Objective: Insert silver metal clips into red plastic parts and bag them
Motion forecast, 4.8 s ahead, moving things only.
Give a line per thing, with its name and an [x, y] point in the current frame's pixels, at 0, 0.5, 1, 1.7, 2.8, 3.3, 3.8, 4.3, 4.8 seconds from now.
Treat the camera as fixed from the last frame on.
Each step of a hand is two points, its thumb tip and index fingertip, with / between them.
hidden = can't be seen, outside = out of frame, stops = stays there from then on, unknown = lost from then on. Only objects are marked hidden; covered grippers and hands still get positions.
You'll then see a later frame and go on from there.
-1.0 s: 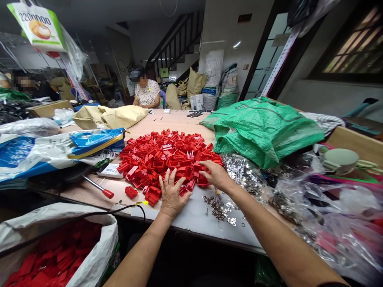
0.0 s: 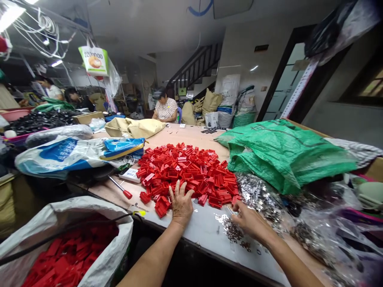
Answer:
small yellow-handled screwdriver: [235, 214] [259, 230] [278, 249] [292, 262] [240, 213] [250, 218] [246, 214] [246, 220] [245, 227]
left hand: [188, 197]/[194, 191] [192, 200]/[190, 188] [183, 204]/[173, 184] [184, 198]/[174, 182] [183, 201]/[178, 184] stops
right hand: [235, 215]/[234, 212] [261, 228]/[255, 218] [278, 254]/[270, 236] [290, 247]/[282, 245] [239, 211]/[239, 211] [249, 218]/[245, 216] [247, 215]/[245, 215] [244, 213]/[242, 214] [248, 229]/[245, 230]

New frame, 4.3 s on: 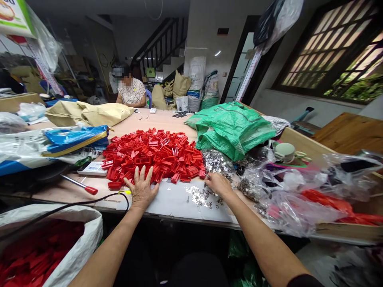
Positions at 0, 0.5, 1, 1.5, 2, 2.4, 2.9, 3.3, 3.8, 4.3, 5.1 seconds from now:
small yellow-handled screwdriver: [209, 185] [209, 190] [219, 201] [186, 194] [187, 197] [180, 202] [181, 202] [182, 200] [183, 199] [184, 199] [173, 227]
red plastic part: hidden hidden hidden hidden hidden hidden hidden [153, 171] [158, 202] [153, 224] [157, 230]
silver metal clip: hidden hidden hidden hidden hidden hidden hidden hidden [176, 195] [175, 199] [164, 225]
left hand: [157, 182]/[152, 168] [156, 182]/[152, 168] [155, 183]/[157, 170] [152, 182]/[158, 172] [162, 184]/[161, 178] [159, 183]/[161, 183] [156, 182]/[161, 180] [158, 179]/[160, 176] [163, 206]/[160, 199] [162, 226]/[154, 217] [162, 232]/[160, 221]
right hand: [208, 180]/[207, 181] [211, 191]/[209, 192] [216, 203]/[213, 200] [189, 197]/[187, 196] [189, 200]/[187, 199] [183, 203]/[176, 200] [183, 202]/[177, 199] [180, 202]/[177, 196] [179, 202]/[178, 193] [178, 203]/[179, 196] [169, 225]/[164, 226]

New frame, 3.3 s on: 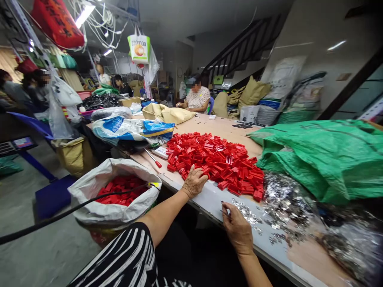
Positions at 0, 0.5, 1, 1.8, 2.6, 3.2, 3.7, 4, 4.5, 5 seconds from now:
small yellow-handled screwdriver: [226, 210] [228, 209] [229, 210] [214, 224] [225, 222] [228, 233] [225, 201] [219, 192] [222, 213] [225, 226]
red plastic part: [203, 171] [203, 198] [195, 212] [199, 217] [206, 220] [209, 230] [205, 217] [201, 213] [204, 209] [210, 224]
silver metal clip: hidden [222, 201] [219, 204] [206, 217] hidden hidden hidden hidden hidden hidden
left hand: [207, 180]/[209, 178] [207, 203]/[205, 196] [203, 218]/[197, 207] [203, 222]/[204, 211] [209, 225]/[209, 214] [213, 235]/[216, 225] [210, 223]/[207, 215] [206, 218]/[203, 211] [209, 216]/[205, 208] [216, 232]/[215, 219]
right hand: [225, 210]/[222, 203] [224, 209]/[224, 202] [222, 209]/[224, 204] [210, 220]/[205, 219] [220, 218]/[218, 218] [214, 224]/[219, 229] [222, 200]/[220, 199] [215, 192]/[214, 189] [211, 206]/[212, 212] [214, 219]/[214, 223]

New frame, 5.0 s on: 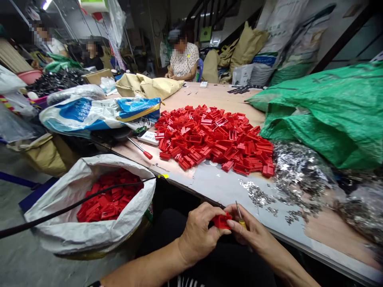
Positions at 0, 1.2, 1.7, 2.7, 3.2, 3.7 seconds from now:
small yellow-handled screwdriver: [242, 222] [234, 178] [224, 175] [241, 206] [228, 199] [225, 198]
red plastic part: [223, 222] [207, 203] [203, 195] [211, 200] [211, 189] [211, 188]
left hand: [232, 231]/[229, 216] [212, 208]/[208, 199] [208, 201]/[204, 185] [218, 208]/[213, 191] [214, 195]/[220, 181] [215, 195]/[220, 183]
right hand: [228, 216]/[226, 218] [229, 178]/[225, 178] [222, 176]/[221, 177] [232, 201]/[229, 199] [227, 200]/[221, 195] [224, 199]/[218, 196]

